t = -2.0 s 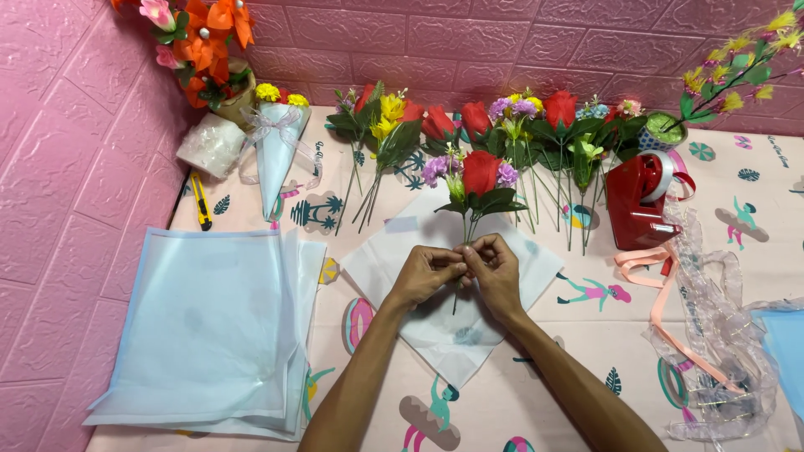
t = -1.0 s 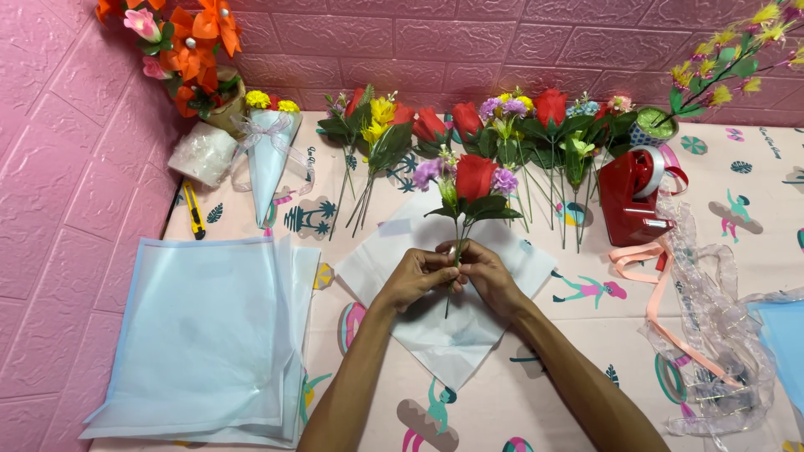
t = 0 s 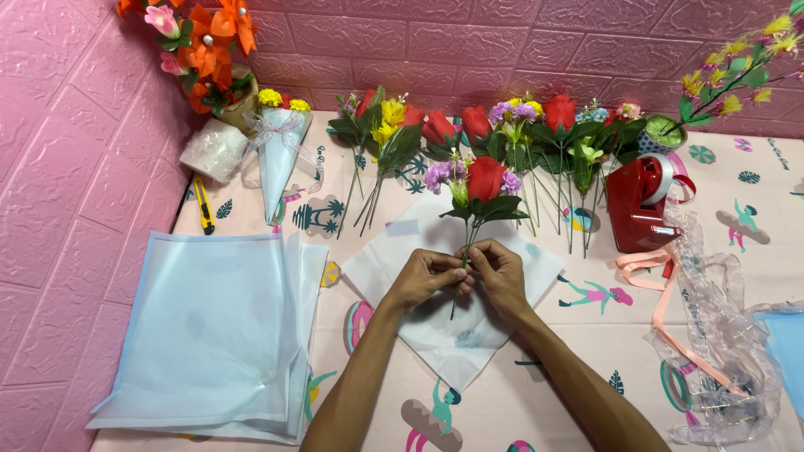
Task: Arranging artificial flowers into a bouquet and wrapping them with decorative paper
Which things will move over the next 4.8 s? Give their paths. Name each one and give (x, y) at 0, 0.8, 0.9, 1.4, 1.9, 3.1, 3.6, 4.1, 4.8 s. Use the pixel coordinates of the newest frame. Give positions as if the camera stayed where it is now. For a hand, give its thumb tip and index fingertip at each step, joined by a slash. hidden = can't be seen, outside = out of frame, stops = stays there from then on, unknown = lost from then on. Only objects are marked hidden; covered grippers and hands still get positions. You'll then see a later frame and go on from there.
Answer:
red rose and purple flower bunch: (480, 202) (450, 210) (450, 207) (449, 203) (488, 191) (454, 213) stops
white wrapping paper sheet: (454, 286) (454, 286) (454, 286) (454, 286) (454, 286) (454, 268) stops
left hand: (463, 272)/(469, 269) (453, 251)/(457, 245) (448, 249)/(451, 245) (448, 248)/(454, 243) (454, 251)/(452, 236) (449, 265)/(446, 236) (451, 267)/(448, 240) (449, 276)/(450, 239) (451, 280)/(451, 241)
right hand: (474, 250)/(464, 257) (456, 263)/(453, 264) (451, 270)/(446, 267) (448, 272)/(446, 272) (464, 256)/(461, 255) (452, 283)/(457, 247) stops

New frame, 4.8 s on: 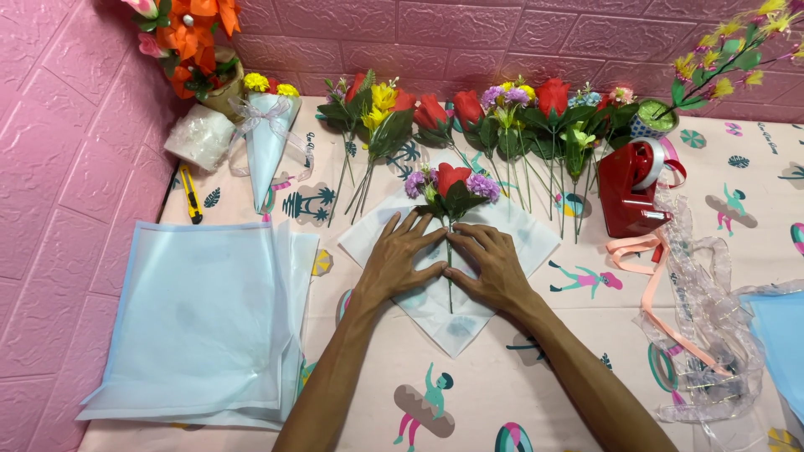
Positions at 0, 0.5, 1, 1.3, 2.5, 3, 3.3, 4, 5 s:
right hand: (445, 275)/(449, 236) (445, 281)/(450, 237) (450, 281)/(450, 235) (450, 281)/(449, 236) (450, 287)/(450, 243) (448, 279)/(450, 238) (450, 281)/(450, 238) (452, 280)/(455, 244) (662, 208)/(661, 208)

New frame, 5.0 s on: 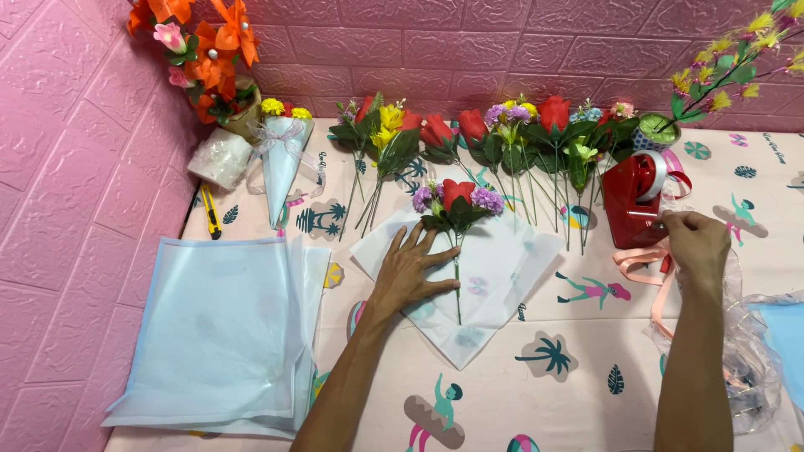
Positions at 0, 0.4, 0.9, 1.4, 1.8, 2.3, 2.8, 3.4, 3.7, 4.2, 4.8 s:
right hand: (667, 217)/(667, 218) (703, 255)/(713, 256) (558, 230)/(553, 218) (479, 273)/(475, 269) (468, 276)/(463, 253) (457, 274)/(459, 254) (453, 275)/(475, 253) (465, 290)/(448, 278) (472, 282)/(466, 276) (470, 286)/(454, 274) (469, 287)/(459, 279)

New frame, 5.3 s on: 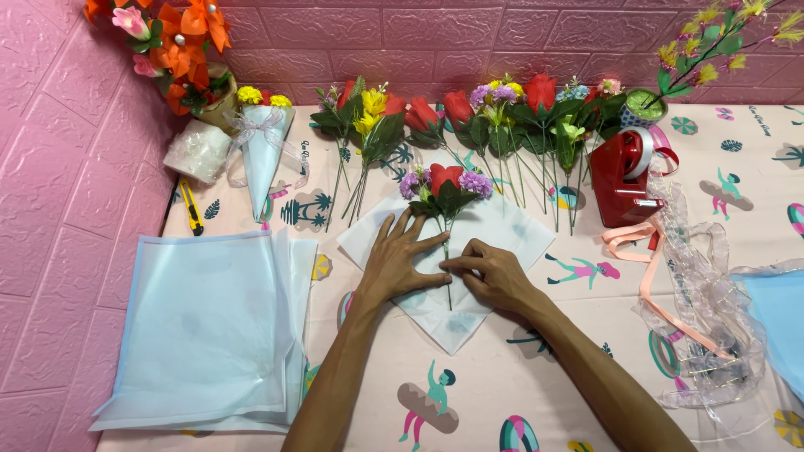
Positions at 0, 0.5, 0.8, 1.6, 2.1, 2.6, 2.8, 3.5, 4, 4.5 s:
left hand: (449, 284)/(449, 235) (449, 284)/(449, 235) (449, 284)/(449, 235) (449, 285)/(448, 236) (451, 284)/(449, 234) (449, 283)/(449, 235) (449, 282)/(448, 234) (449, 283)/(442, 224) (448, 282)/(440, 221) (446, 281)/(438, 216)
right hand: (462, 275)/(444, 263) (462, 272)/(454, 267) (463, 271)/(451, 264) (463, 274)/(443, 263) (466, 268)/(460, 263) (473, 318)/(471, 296) (475, 338)/(464, 311) (459, 299)/(477, 292) (458, 300)/(450, 273) (454, 297)/(451, 273)

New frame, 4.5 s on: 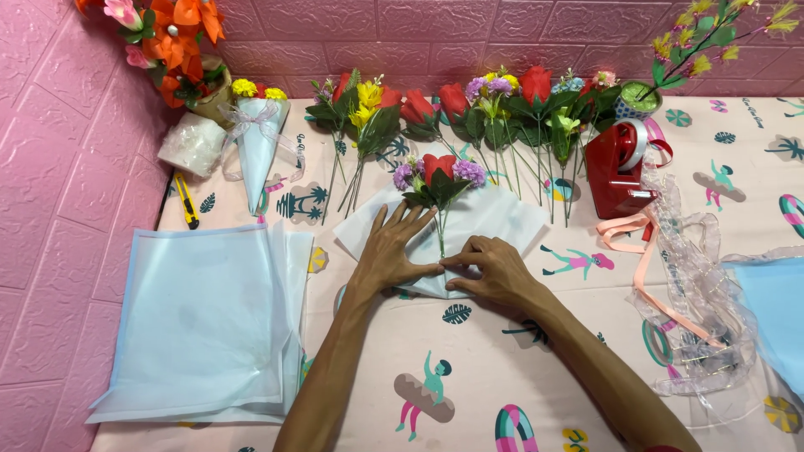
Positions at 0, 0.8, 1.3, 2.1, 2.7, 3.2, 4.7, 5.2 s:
left hand: (442, 273)/(434, 209) (428, 305)/(430, 226) (444, 277)/(445, 239) (432, 263)/(448, 243) (444, 273)/(444, 235) (444, 272)/(443, 233) (451, 286)/(450, 238) unknown
right hand: (450, 290)/(447, 265) (463, 301)/(442, 264) (473, 311)/(468, 299) (462, 290)/(476, 283) (464, 296)/(488, 290) (453, 295)/(442, 265) (472, 305)/(450, 259) (643, 173)/(647, 172)

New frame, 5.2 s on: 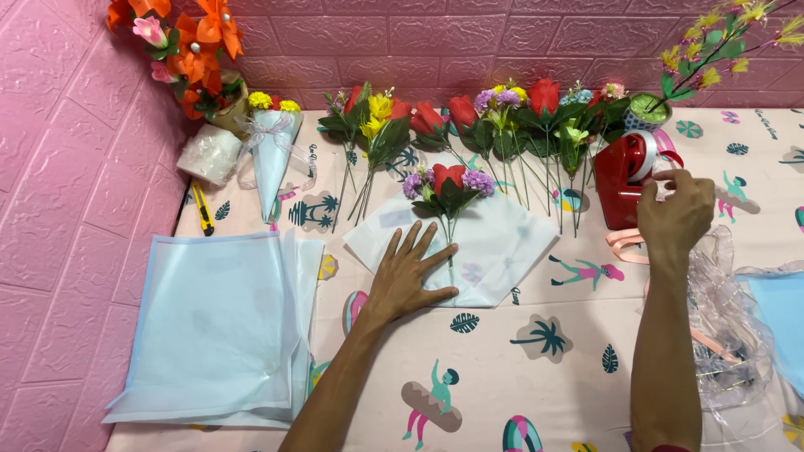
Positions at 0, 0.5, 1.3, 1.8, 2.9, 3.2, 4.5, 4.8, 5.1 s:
right hand: (652, 186)/(656, 185) (656, 198)/(655, 199) (687, 194)/(689, 190) (484, 246)/(483, 239) (455, 269)/(454, 241) (454, 268)/(453, 247) (474, 275)/(455, 259) (474, 274)/(452, 260) (476, 275)/(457, 268)

